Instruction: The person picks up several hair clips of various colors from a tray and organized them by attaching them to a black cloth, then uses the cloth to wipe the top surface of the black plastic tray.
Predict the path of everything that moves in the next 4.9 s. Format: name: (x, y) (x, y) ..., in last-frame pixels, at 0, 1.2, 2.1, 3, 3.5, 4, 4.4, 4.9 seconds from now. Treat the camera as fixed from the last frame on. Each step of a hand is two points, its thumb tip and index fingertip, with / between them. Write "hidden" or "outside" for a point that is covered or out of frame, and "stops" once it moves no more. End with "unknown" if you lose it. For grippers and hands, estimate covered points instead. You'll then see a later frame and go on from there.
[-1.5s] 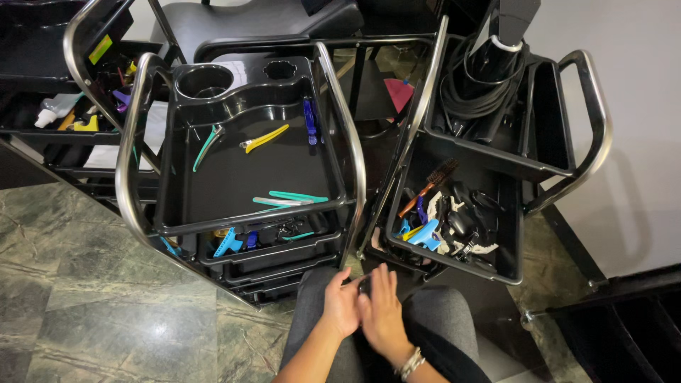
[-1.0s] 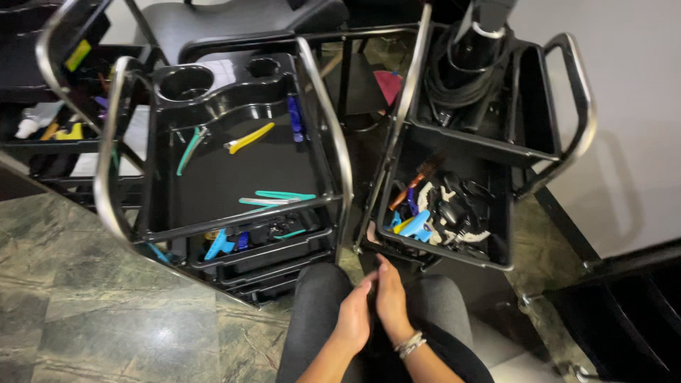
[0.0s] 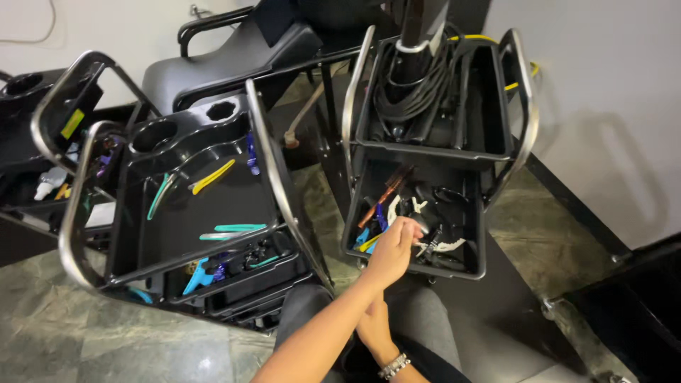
yellow hair clip: (212, 177) (202, 146) (517, 299) (558, 294) (476, 291) (382, 287) (348, 276) (376, 271)
black cloth: (367, 356) (399, 315) outside (609, 353) outside (412, 351) (375, 296) (411, 267)
left hand: (411, 228)/(421, 239) (210, 176)/(210, 181) (484, 288)/(516, 296) (532, 295)/(550, 294) unknown
right hand: (359, 296)/(374, 274) (401, 300)/(402, 298) (612, 314)/(628, 306) (592, 346)/(601, 331) (528, 357)/(531, 346) (398, 282)/(410, 271) (372, 259)/(377, 250) (413, 252)/(414, 260)

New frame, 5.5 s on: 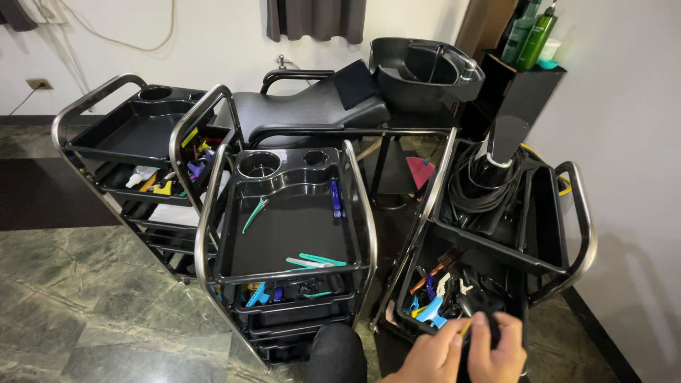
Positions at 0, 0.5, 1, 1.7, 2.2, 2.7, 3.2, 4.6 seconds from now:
yellow hair clip: (467, 329) (504, 320) (479, 307) (478, 326) (469, 328) (480, 329) (484, 344) (469, 342)
black cloth: (484, 335) (508, 345) (482, 363) (497, 345) (477, 365) (472, 372) (484, 368) outside
left hand: (462, 338)/(472, 324) (480, 342)/(500, 326) (469, 318)/(488, 311) (467, 338)/(483, 328) (460, 335)/(476, 328) (467, 345)/(461, 355) (467, 371)/(465, 372) (449, 357)/(439, 366)
right hand: (480, 325)/(488, 326) (496, 349)/(505, 342) (470, 359)/(478, 347) (489, 334)/(504, 332) (479, 343)/(490, 335) (478, 348)/(475, 348) (490, 344)/(483, 357) (466, 345)/(471, 335)

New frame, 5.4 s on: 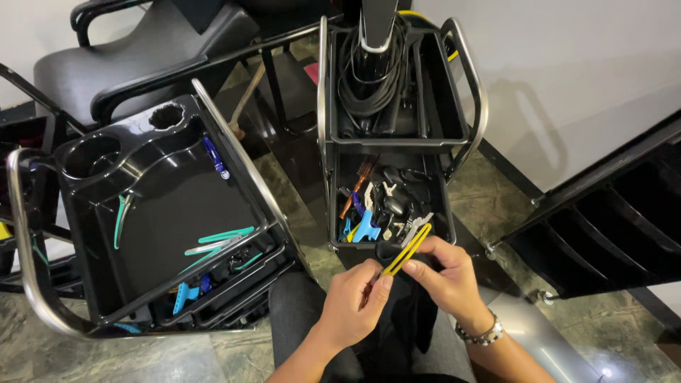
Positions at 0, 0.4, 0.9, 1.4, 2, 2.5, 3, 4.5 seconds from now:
yellow hair clip: (406, 251) (409, 256) (391, 244) (395, 256) (399, 246) (387, 258) (341, 250) (341, 250)
teal hair clip: (122, 219) (122, 219) (122, 219) (122, 219) (122, 219) (122, 219) (122, 219) (322, 224)
black cloth: (410, 303) (417, 313) (399, 301) (405, 306) (400, 283) (410, 283) (412, 287) (350, 300)
left hand: (391, 284)/(377, 300) (394, 289)/(395, 296) (388, 282)/(380, 300) (370, 265)/(375, 282) (385, 276)/(395, 265) (384, 274)/(391, 267) (387, 241)/(369, 216) (310, 222)/(327, 208)
right hand: (407, 271)/(407, 261) (421, 262)/(424, 252) (401, 275)/(410, 272) (441, 268)/(447, 273) (401, 262)/(403, 253) (411, 252)/(412, 248) (434, 226)/(435, 237) (336, 274)/(343, 274)

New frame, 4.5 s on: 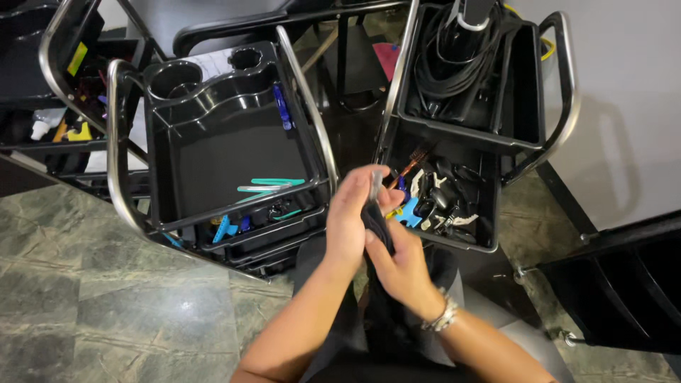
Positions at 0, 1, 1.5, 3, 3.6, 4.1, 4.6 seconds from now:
teal hair clip: (376, 186) (363, 221) (370, 219) (387, 251) (410, 236) (406, 241) (407, 256)
black cloth: (383, 266) (388, 276) (383, 274) (407, 228) (422, 258) (427, 243) (414, 266)
left hand: (365, 180)/(384, 173) (358, 188)/(372, 195) (365, 197)/(377, 201) (381, 210)/(402, 193) (415, 248)/(413, 255) (408, 253)/(391, 262) (408, 267)/(399, 275)
right hand: (375, 238)/(382, 241) (391, 267)/(402, 262) (373, 266)/(387, 263) (402, 229)/(410, 218) (438, 231)/(426, 228) (429, 222)/(421, 226) (425, 245)/(418, 246)

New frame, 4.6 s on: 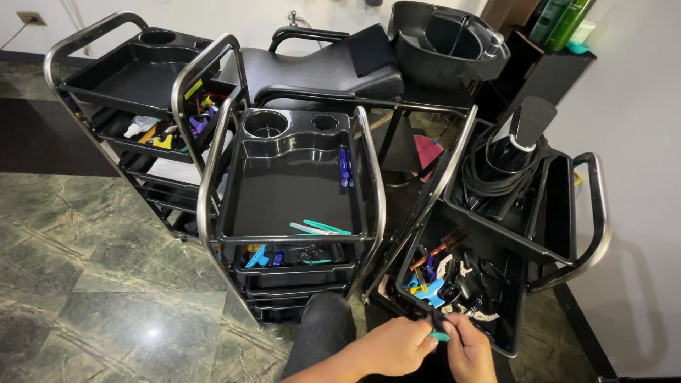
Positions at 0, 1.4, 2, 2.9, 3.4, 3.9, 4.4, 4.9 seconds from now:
teal hair clip: (437, 335) hidden (428, 331) (408, 317) (416, 338) (304, 289) (226, 328) (235, 336)
black cloth: (434, 351) (444, 347) (437, 354) (417, 370) (437, 341) (315, 339) (252, 326) (237, 378)
left hand: (437, 347)/(424, 354) (441, 350)/(435, 348) (431, 345)/(418, 351) (415, 321)/(413, 310) (398, 367)/(401, 377) (288, 326)/(291, 340) (200, 361)/(210, 371) (241, 359)/(245, 344)
right hand: (449, 332)/(441, 331) (441, 342)/(446, 343) (430, 350)/(436, 341) (416, 350)/(416, 349) (441, 318)/(441, 309) (321, 306)/(320, 295) (233, 291)/(231, 278) (170, 371)/(169, 359)

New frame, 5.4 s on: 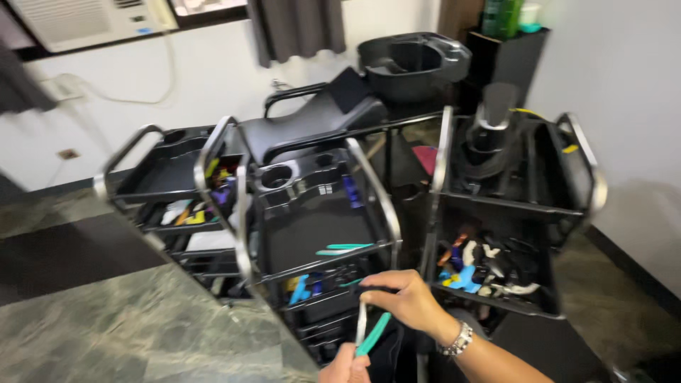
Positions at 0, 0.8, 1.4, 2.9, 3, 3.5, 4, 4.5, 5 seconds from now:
teal hair clip: (372, 334) (493, 303) (496, 308) (483, 302) (488, 309) (458, 269) (454, 264) stops
purple-blue hair clip: (351, 191) (351, 191) (351, 191) (351, 191) (351, 191) (351, 191) (350, 185) (372, 199) (464, 303)
black cloth: (410, 340) (486, 337) (503, 333) (482, 349) (485, 352) (498, 334) (458, 352) (473, 339) (483, 271)
left hand: (362, 365)/(363, 371) (474, 325)/(473, 336) (480, 328)/(469, 336) (472, 333)/(469, 318) (477, 338)/(467, 340) (478, 294)/(456, 293) (361, 201)/(360, 202) (361, 201)/(366, 199) (443, 316)/(468, 305)
right hand: (364, 303)/(362, 291) (487, 306)/(478, 297) (529, 287)/(521, 288) (463, 319)/(464, 319) (475, 316)/(484, 325) (529, 293)/(531, 293) (473, 327)/(467, 319) (500, 301)/(498, 324) (481, 243)/(474, 250)

